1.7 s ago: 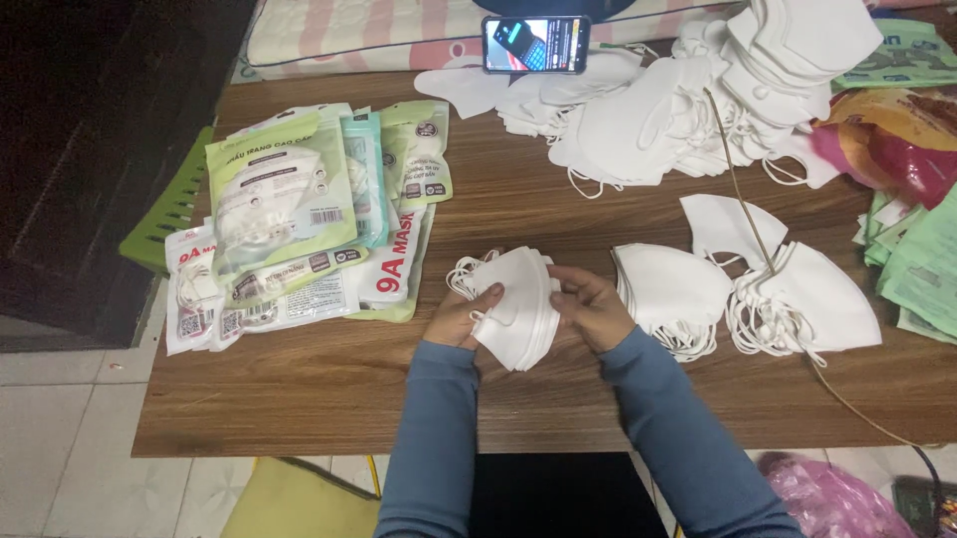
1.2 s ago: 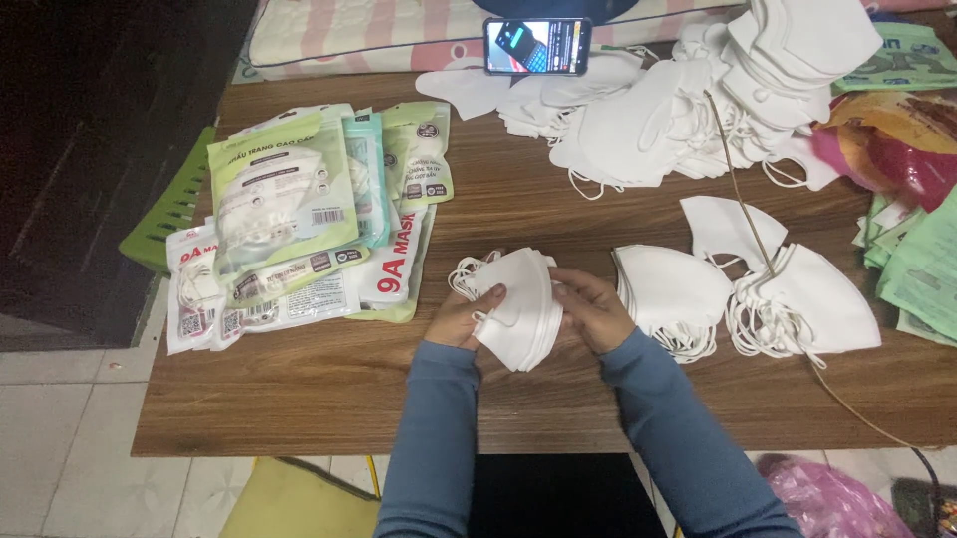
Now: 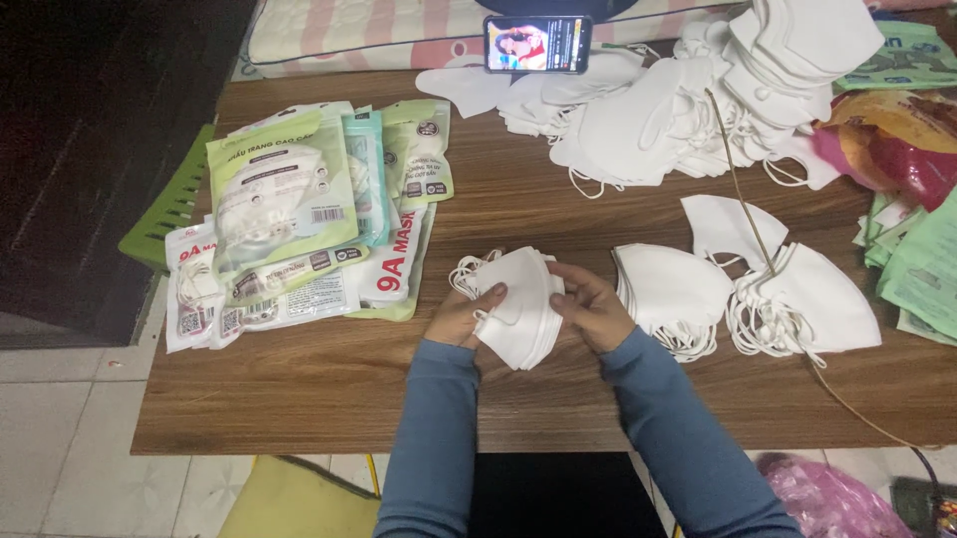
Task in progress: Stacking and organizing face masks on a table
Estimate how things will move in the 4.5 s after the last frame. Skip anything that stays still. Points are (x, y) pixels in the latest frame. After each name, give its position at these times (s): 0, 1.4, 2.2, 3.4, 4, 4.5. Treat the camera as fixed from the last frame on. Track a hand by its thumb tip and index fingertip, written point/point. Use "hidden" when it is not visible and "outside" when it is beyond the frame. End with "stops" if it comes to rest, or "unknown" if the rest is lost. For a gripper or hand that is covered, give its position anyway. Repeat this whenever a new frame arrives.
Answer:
left hand: (502, 286)/(505, 260) (503, 286)/(505, 260) (504, 291)/(506, 266) (514, 289)/(510, 262) (530, 321)/(496, 276) (514, 363)/(485, 307)
right hand: (548, 298)/(546, 263) (552, 300)/(550, 264) (551, 299)/(550, 264) (547, 299)/(561, 239) (551, 319)/(571, 259) (550, 331)/(561, 306)

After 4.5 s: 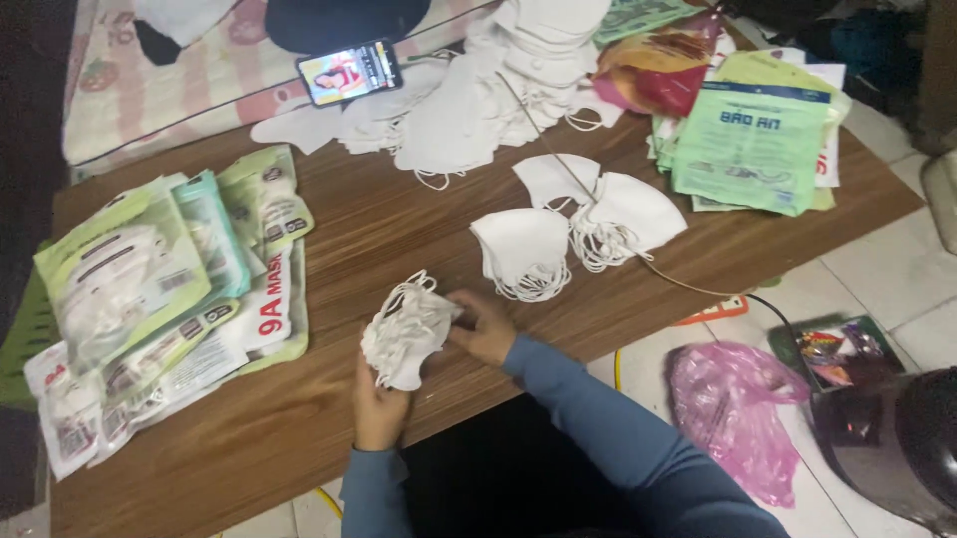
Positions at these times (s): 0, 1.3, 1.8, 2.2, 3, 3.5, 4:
stack of white face masks: (407, 335) (367, 337) (211, 435) (396, 366) (500, 303) (501, 308) (444, 380)
green Bao An 9A mask bag: (749, 145) (727, 168) (381, 339) (341, 374) (370, 401) (369, 413) (370, 428)
left hand: (413, 369)/(370, 329) (383, 362)/(373, 347) (256, 432)/(270, 431) (415, 418)/(406, 436) (371, 423)/(367, 400) (417, 384)/(400, 361) (426, 387)/(410, 373)
right hand: (438, 329)/(441, 304) (764, 166)/(772, 171) (337, 405)/(307, 395) (394, 385)/(387, 347) (481, 301)/(499, 274) (485, 308)/(497, 280) (441, 380)/(434, 355)

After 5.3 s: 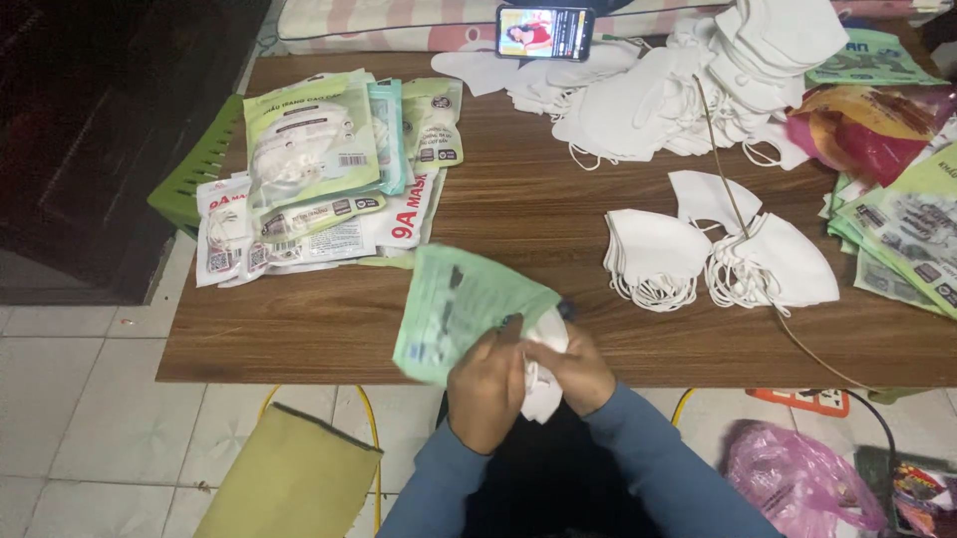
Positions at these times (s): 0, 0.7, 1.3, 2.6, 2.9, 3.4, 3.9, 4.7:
stack of white face masks: (541, 363) (500, 373) hidden hidden hidden hidden hidden hidden
green Bao An 9A mask bag: (471, 318) (540, 372) (507, 230) (486, 190) stops
white folded face mask: (658, 244) (658, 244) (658, 244) (658, 244) (652, 245) (603, 302) (577, 328) (579, 329)
left hand: (518, 349)/(519, 317) (489, 360)/(425, 307) (473, 284)/(477, 243) (539, 316)/(546, 305) (539, 317)/(546, 306) (535, 305)/(535, 282) (534, 305)/(546, 293) (537, 307)/(550, 299)
right hand: (523, 345)/(524, 331) (555, 360)/(550, 341) (614, 322)/(609, 298) (644, 262)/(668, 213) (644, 259)/(664, 215) (613, 278)/(617, 271) (636, 246)/(652, 213) (644, 262)/(671, 227)

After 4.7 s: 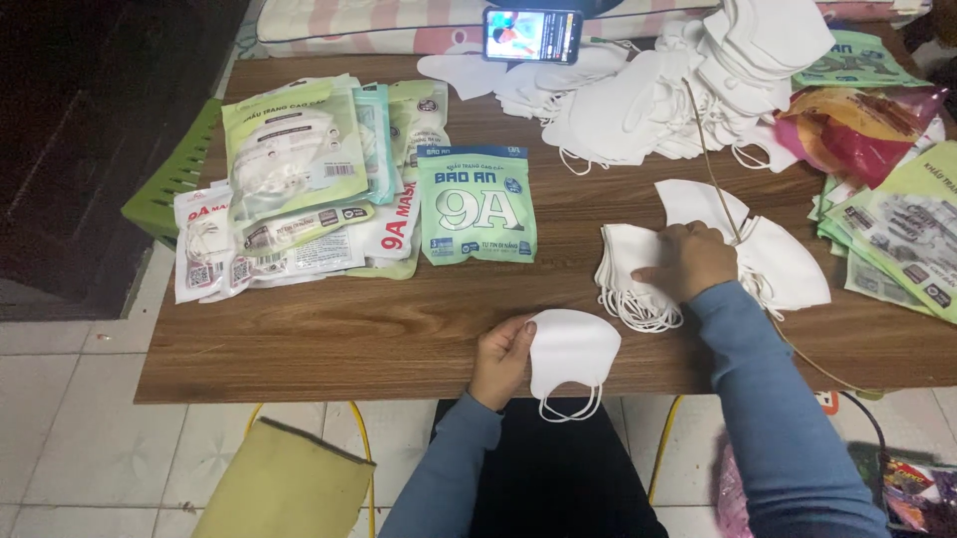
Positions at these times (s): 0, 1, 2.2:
white folded face mask: (646, 259) (646, 261) (574, 357)
right hand: (637, 274)/(662, 237) (643, 272)/(651, 249) (560, 324)/(562, 321)

